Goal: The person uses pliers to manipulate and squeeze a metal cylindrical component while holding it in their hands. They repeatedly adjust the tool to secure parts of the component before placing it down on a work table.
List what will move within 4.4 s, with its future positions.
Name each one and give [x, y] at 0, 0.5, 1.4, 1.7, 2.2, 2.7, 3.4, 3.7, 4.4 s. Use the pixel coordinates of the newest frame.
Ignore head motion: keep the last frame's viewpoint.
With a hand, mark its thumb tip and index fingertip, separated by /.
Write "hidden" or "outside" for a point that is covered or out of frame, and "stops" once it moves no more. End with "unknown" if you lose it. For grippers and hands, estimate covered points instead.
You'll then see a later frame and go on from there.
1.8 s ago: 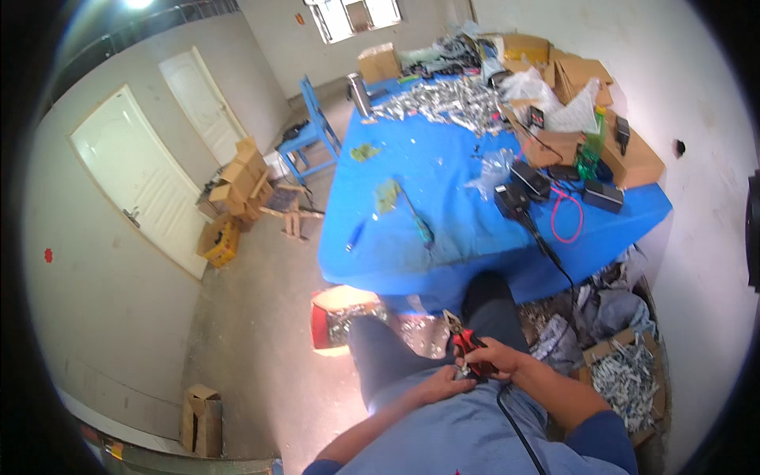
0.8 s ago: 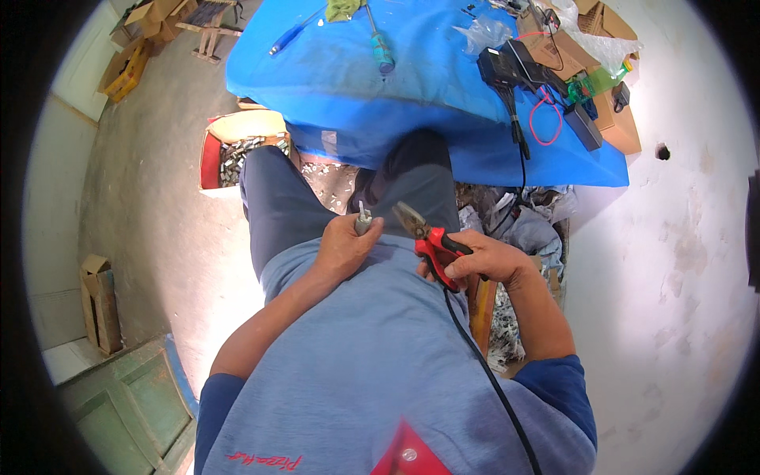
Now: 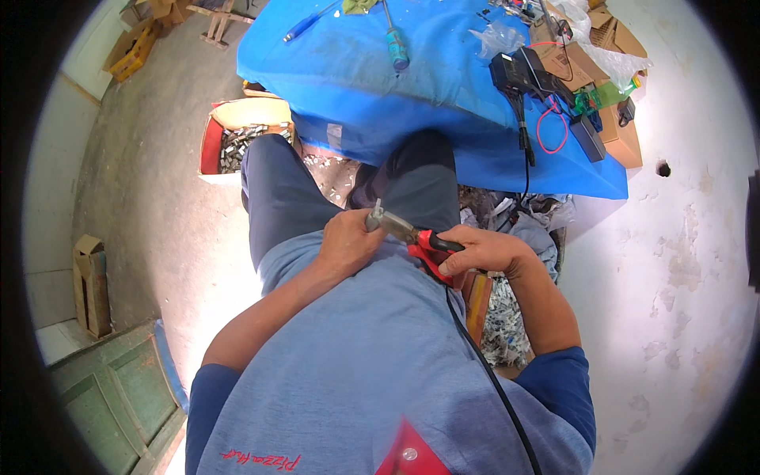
red and black pliers: [420, 241] [423, 240] [427, 251] [428, 253] [425, 254] [433, 231] [426, 249] stops
small metal cylindrical component: [374, 218] [378, 218] [382, 230] [382, 232] [380, 231] [377, 223] [380, 224] stops
left hand: [380, 227]/[378, 222] [384, 228]/[374, 224] [384, 239]/[372, 234] [383, 242]/[374, 235] [382, 240]/[371, 237] [388, 230]/[373, 244] [391, 233]/[383, 234] [386, 232]/[381, 227] [386, 231]/[378, 227]
right hand: [442, 273]/[432, 271] [444, 275]/[428, 266] [451, 271]/[435, 276] [452, 272]/[431, 276] [440, 281]/[435, 270] [447, 262]/[429, 252] [452, 276]/[437, 271] [452, 279]/[444, 276] [450, 281]/[449, 279]

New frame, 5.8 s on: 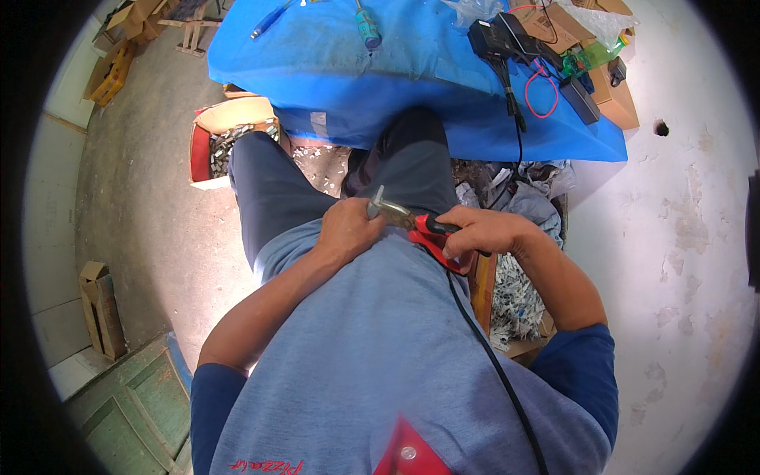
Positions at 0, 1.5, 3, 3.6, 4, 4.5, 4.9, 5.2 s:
right hand: [448, 254]/[441, 252] [445, 250]/[419, 227] [455, 248]/[436, 242] [436, 242]/[430, 206] [432, 243]/[425, 214] [444, 254]/[422, 246] [440, 251]/[416, 237] [440, 250]/[412, 221]

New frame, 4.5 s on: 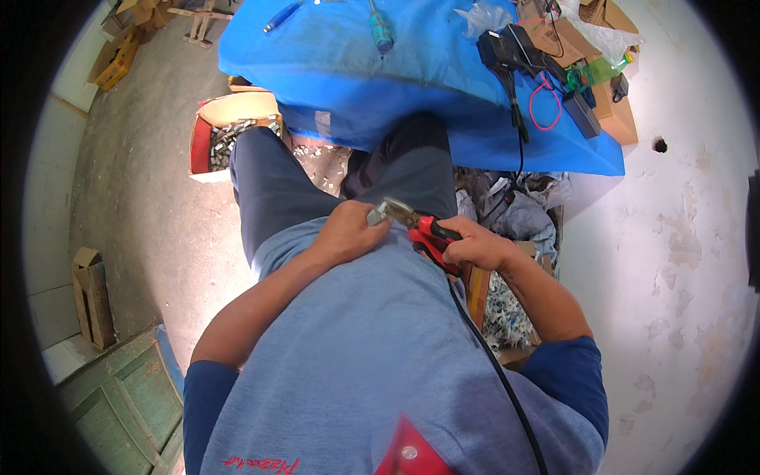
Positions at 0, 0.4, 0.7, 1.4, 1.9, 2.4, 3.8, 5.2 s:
red and black pliers: [424, 229] [420, 224] [417, 228] [416, 218] [413, 215] [421, 185] [421, 231] [425, 230]
left hand: [390, 219]/[375, 226] [390, 215]/[379, 227] [384, 211]/[375, 219] [385, 213]/[373, 221] [380, 218]/[370, 226] [392, 207]/[378, 225] [386, 204]/[381, 210] [388, 207]/[382, 210]
right hand: [445, 259]/[422, 251] [440, 256]/[417, 241] [440, 255]/[414, 225] [433, 247]/[422, 209] [424, 236]/[421, 205] [436, 219]/[411, 201] [443, 259]/[418, 243] [449, 259]/[441, 257]

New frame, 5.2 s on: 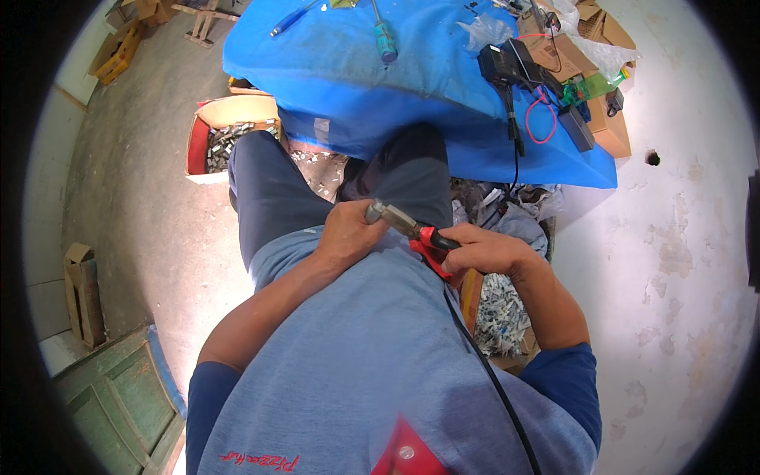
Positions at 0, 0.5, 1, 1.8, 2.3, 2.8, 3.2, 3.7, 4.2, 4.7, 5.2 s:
right hand: [445, 267]/[437, 265] [445, 269]/[438, 264] [451, 263]/[436, 260] [452, 263]/[434, 261] [454, 261]/[434, 260] [450, 257]/[434, 257] [450, 258]/[429, 263] [452, 252]/[428, 255] [443, 255]/[417, 258] [439, 249]/[425, 254] [430, 247]/[427, 264]

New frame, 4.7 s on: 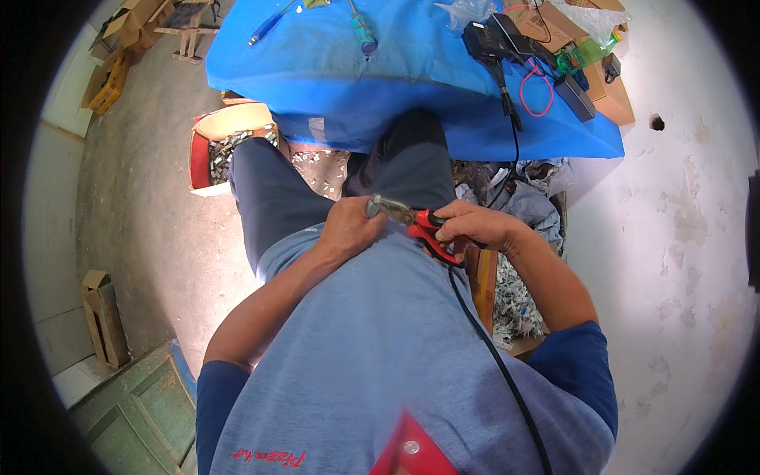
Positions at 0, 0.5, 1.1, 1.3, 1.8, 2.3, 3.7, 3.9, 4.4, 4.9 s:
red and black pliers: [422, 223] [427, 231] [413, 217] [417, 188] [424, 218] [421, 222] [418, 223] [414, 223] [407, 187] [422, 217]
left hand: [381, 212]/[379, 211] [385, 218]/[378, 219] [374, 208]/[371, 212] [384, 211]/[374, 222] [382, 201]/[373, 217] [381, 204]/[374, 211] [379, 210]/[375, 214] [377, 210]/[371, 214] [375, 207]/[366, 220] [376, 204]/[370, 213]
right hand: [441, 236]/[428, 242] [432, 234]/[431, 252] [416, 231]/[420, 214] [418, 203]/[420, 184] [442, 241]/[423, 235] [445, 243]/[426, 243] [421, 231]/[420, 247] [414, 234]/[417, 247] [403, 206]/[405, 202] [437, 237]/[422, 238]

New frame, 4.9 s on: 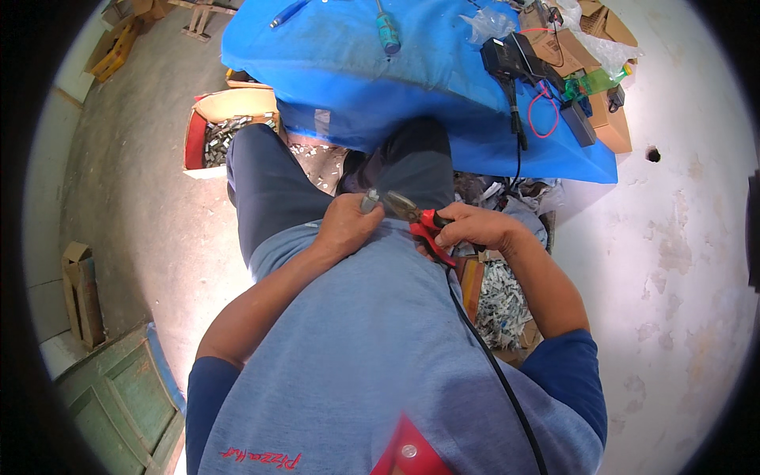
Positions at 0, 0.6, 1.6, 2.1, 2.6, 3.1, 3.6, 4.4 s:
red and black pliers: [425, 223] [419, 223] [402, 217] [416, 219] [416, 220] [414, 219] [415, 220] [407, 223]
right hand: [439, 244]/[422, 244] [431, 239]/[424, 244] [400, 232]/[410, 224] [418, 243]/[416, 243] [426, 238]/[419, 237] [424, 234]/[414, 238] [426, 233]/[417, 243] [410, 236]/[413, 235]

